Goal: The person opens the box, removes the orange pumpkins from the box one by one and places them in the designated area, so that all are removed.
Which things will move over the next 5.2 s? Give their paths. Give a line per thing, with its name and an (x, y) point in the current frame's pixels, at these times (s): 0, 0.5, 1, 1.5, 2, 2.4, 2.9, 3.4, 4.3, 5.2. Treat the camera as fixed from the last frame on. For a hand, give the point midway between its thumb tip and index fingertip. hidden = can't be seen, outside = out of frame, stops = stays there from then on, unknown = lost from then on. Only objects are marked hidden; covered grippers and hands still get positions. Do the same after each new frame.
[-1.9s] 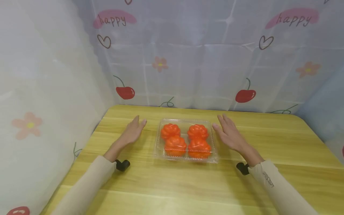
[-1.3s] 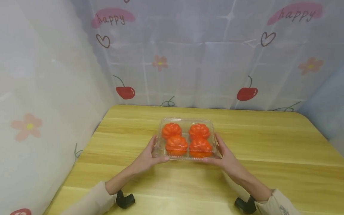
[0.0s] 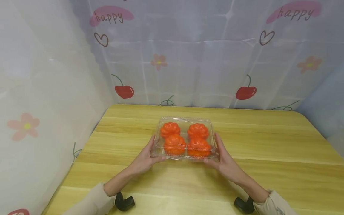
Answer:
right hand: (210, 144) (210, 145) (211, 145) (211, 145) (210, 145) (211, 146) (207, 138) (177, 127) (165, 128) (166, 131)

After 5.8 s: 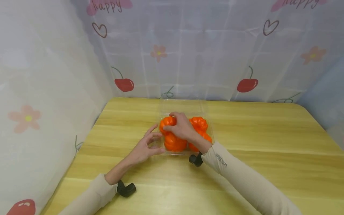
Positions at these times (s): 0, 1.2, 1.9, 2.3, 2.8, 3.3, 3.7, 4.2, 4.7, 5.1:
small orange pumpkin: (168, 125) (175, 128) (188, 132) (196, 131) (203, 136) (212, 134) (222, 133) (227, 129) (228, 129) (231, 129)
right hand: (168, 121) (175, 126) (186, 131) (195, 132) (203, 133) (212, 131) (222, 130) (229, 128) (232, 127) (233, 127)

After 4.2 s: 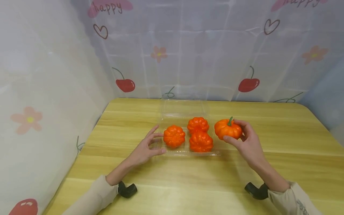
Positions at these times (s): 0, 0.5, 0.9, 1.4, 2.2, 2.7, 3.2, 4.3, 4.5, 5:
right hand: (230, 129) (233, 127) (234, 127) (232, 129) (232, 129) (230, 128) (195, 132) (171, 132) (170, 136) (170, 138)

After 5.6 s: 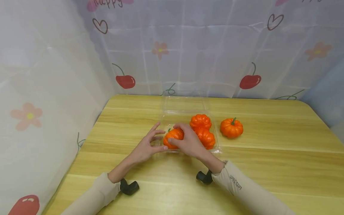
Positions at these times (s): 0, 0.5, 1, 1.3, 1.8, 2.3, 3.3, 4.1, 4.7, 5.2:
small orange pumpkin: (174, 139) (173, 137) (175, 135) (178, 135) (185, 137) (196, 137) (227, 138) (259, 124) (257, 125) (255, 128)
right hand: (172, 134) (175, 133) (178, 133) (180, 133) (188, 137) (198, 138) (231, 138) (262, 122) (260, 123) (257, 127)

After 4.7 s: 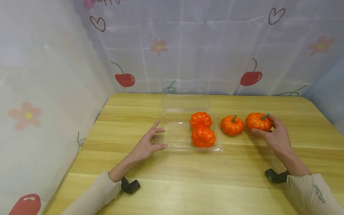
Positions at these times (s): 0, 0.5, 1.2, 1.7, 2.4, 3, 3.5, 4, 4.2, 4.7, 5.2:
small orange pumpkin: (203, 137) (203, 137) (203, 137) (203, 137) (203, 137) (203, 137) (197, 139) (197, 138) (197, 138) (196, 139) (198, 136)
right hand: (262, 121) (259, 124) (258, 126) (260, 126) (244, 137) (212, 134) (200, 131) stops

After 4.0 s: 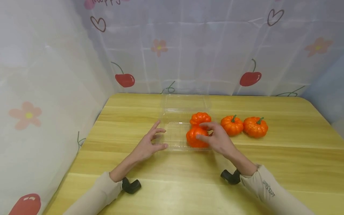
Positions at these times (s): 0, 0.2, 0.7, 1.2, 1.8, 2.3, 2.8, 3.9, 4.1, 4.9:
small orange pumpkin: (197, 137) (197, 138) (196, 138) (198, 135) (198, 133) (203, 132) (211, 135) (227, 141) (232, 142) (237, 144)
right hand: (199, 130) (199, 132) (197, 133) (200, 132) (202, 132) (207, 131) (214, 134) (233, 139) (236, 139) (238, 141)

